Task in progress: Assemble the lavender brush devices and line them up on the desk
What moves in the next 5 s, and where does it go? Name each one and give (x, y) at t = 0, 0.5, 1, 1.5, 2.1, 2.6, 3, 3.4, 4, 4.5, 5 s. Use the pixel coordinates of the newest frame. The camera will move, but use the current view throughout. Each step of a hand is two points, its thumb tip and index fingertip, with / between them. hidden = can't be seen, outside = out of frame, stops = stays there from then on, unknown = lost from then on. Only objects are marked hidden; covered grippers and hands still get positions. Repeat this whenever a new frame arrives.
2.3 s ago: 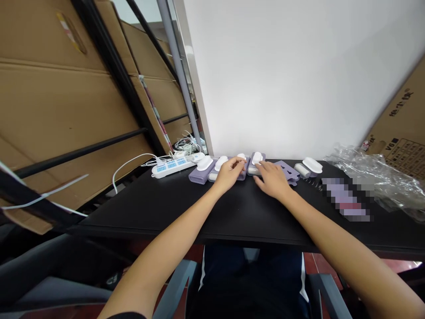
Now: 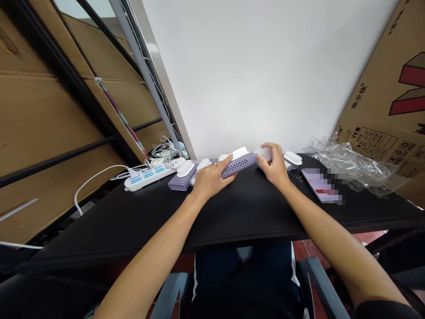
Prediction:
clear plastic cap: (264, 155) (290, 149) (273, 174) (269, 166) (274, 175) stops
small white lint roller: (258, 153) (253, 156) (253, 156) (252, 155) (253, 157) (256, 160) (258, 161) (258, 159) (263, 153) (278, 168) (275, 171)
right hand: (261, 153)/(261, 147) (282, 148)/(287, 143) (270, 162)/(264, 171) (266, 160)/(266, 165) (274, 150)/(278, 156) (255, 162)/(249, 156) (254, 162)/(249, 158) (256, 162)/(249, 157) (265, 147)/(258, 147) (273, 171)/(272, 166) (276, 175)/(273, 171)

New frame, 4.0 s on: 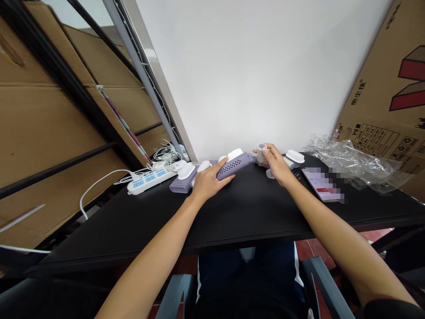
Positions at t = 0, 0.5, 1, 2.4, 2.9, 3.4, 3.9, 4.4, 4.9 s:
lavender perforated brush body: (235, 165) (235, 166) (235, 166) (240, 165) (253, 170) (246, 182) (237, 169) stops
white oval brush head: (235, 154) (236, 155) (236, 155) (242, 154) (250, 158) (243, 174) (234, 169) stops
small white lint roller: (262, 152) (277, 168) (275, 171) hidden hidden hidden hidden hidden hidden
lavender end cap: hidden hidden hidden (261, 161) (249, 184) (259, 191) (255, 168) (254, 164) (256, 164)
left hand: (231, 175)/(227, 158) (231, 176)/(228, 159) (232, 176)/(228, 159) (228, 172)/(225, 152) (245, 185)/(247, 177) (226, 177)/(236, 159) (234, 182)/(228, 158) stops
right hand: (263, 147)/(257, 147) (272, 171)/(272, 165) (276, 174)/(273, 171) (252, 168)/(253, 148) (256, 156)/(249, 157) (248, 170)/(241, 163) (254, 161)/(251, 161) (253, 164)/(253, 166) (254, 164)/(254, 164)

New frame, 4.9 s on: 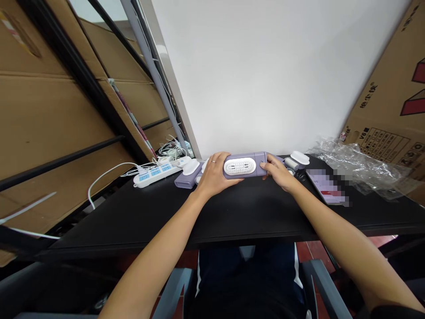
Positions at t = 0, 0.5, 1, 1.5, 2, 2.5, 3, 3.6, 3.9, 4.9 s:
lavender perforated brush body: (242, 166) (232, 161) (233, 161) (230, 160) (241, 180) (247, 190) stops
white oval brush head: (240, 166) (229, 161) (231, 161) (227, 160) (241, 173) (248, 181) stops
lavender end cap: (261, 164) (263, 161) (266, 156) (275, 149) (288, 143) (274, 150) (272, 151) (272, 151) (268, 154) (292, 140)
metal coil spring: hidden hidden (256, 159) (258, 153) (268, 146) (254, 159) (253, 165) (251, 157) (247, 159) (271, 138)
small lavender pusher plate: hidden hidden hidden hidden (252, 150) (240, 166) (240, 173) (234, 162) (228, 162) (236, 163)
left hand: (239, 179)/(232, 156) (232, 173)/(222, 151) (235, 175)/(225, 152) (230, 173)/(221, 151) (240, 190)/(235, 166) (239, 175)/(233, 154) (240, 179)/(239, 159) (235, 170)/(232, 154) (222, 159)/(234, 159) (241, 169)/(236, 160)
right hand: (260, 164)/(259, 164) (263, 160)/(261, 161) (264, 155)/(266, 160) (276, 147)/(277, 154) (288, 140)/(288, 148) (275, 147)/(277, 156) (272, 149)/(275, 157) (272, 150)/(272, 156) (269, 157)/(267, 151) (290, 140)/(292, 142)

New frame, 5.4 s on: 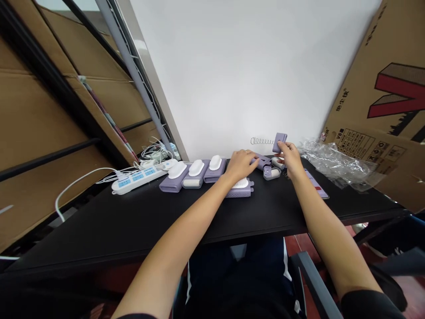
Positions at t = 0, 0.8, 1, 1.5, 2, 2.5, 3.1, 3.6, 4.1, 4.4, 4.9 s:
lavender perforated brush body: (239, 191) (239, 191) (239, 191) (239, 191) (239, 191) (239, 191) (239, 191) (237, 189) (237, 177) (241, 171) (238, 166)
white oval brush head: (241, 183) (241, 183) (241, 183) (241, 183) (241, 183) (241, 183) (241, 183) (236, 181) (235, 172) (238, 167) (242, 157)
lavender end cap: (280, 143) (248, 160) (250, 158) (281, 155) (278, 163) stops
metal coil spring: (262, 141) (240, 163) (242, 162) (237, 170) (231, 179) (237, 183) (280, 147) (278, 153) hidden hidden hidden
left hand: (259, 158)/(258, 161) (240, 167)/(242, 164) (239, 167)/(241, 166) (234, 166)/(234, 165) (229, 158)/(242, 166) (238, 166)/(248, 174) (243, 180)/(242, 170) (242, 196)/(246, 172) (243, 186)/(244, 158) (244, 180)/(243, 154) (243, 174)/(229, 143)
right hand: (278, 141)/(280, 145) (250, 160)/(249, 159) (256, 153)/(255, 154) (280, 154)/(284, 152) (274, 150)/(275, 150) (250, 166)/(245, 167) (290, 151)/(291, 147) (289, 156)/(289, 156) (251, 165)/(249, 161) (245, 171)/(244, 159) (251, 161)/(248, 167)

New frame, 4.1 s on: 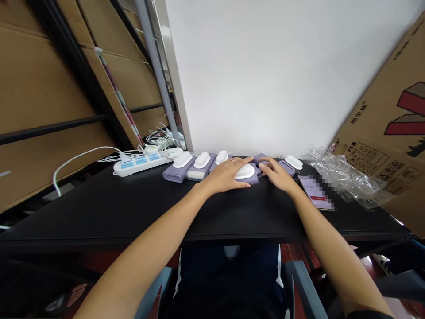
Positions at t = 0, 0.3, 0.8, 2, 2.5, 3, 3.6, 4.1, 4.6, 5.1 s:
lavender perforated brush body: (244, 176) (249, 171) (248, 165) (256, 174) (255, 171) (251, 172) (247, 176) (244, 179) (243, 176) (242, 171)
white oval brush head: (244, 171) (248, 167) (254, 156) (262, 164) (261, 164) (258, 163) (253, 182) (253, 181) (266, 169) (302, 153)
left hand: (249, 186)/(253, 158) (251, 181)/(254, 154) (251, 174)/(242, 140) (257, 185)/(257, 158) (259, 183)/(256, 150) (257, 183)/(256, 152) unknown
right hand: (259, 166)/(257, 162) (253, 171)/(253, 160) (260, 162)/(255, 168) (259, 166)/(251, 156) (257, 160)/(248, 163) (255, 162)/(248, 162) (247, 183)/(250, 180) (247, 182)/(249, 178) (263, 167)/(262, 164) (297, 152)/(299, 154)

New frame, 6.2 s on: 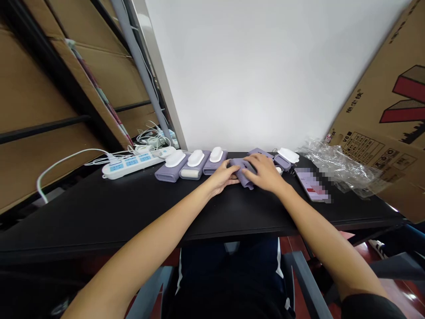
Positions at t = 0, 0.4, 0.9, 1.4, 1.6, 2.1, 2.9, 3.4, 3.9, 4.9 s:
lavender brush device with white head: (215, 159) (218, 160) (227, 167) (231, 168) (230, 159) (234, 153) (234, 160) (243, 170) (233, 162) (237, 168)
clear plastic cap: hidden hidden hidden hidden (220, 142) (219, 137) (239, 156) (247, 168) (275, 151) (270, 161)
left hand: (243, 166)/(237, 160) (222, 158)/(224, 152) (225, 156)/(225, 157) (220, 153)/(221, 150) (216, 143)/(219, 144) (222, 142)/(222, 143) (243, 167)/(240, 150) (246, 178)/(247, 163) (238, 170)/(236, 153) (243, 175)/(244, 160)
right hand: (245, 170)/(244, 160) (244, 176)/(239, 167) (236, 177)/(235, 165) (235, 181)/(240, 158) (238, 176)/(243, 148) (241, 173)/(247, 145) (243, 169)/(249, 145) (241, 170)/(241, 159) (264, 152)/(273, 140) (241, 172)/(236, 158)

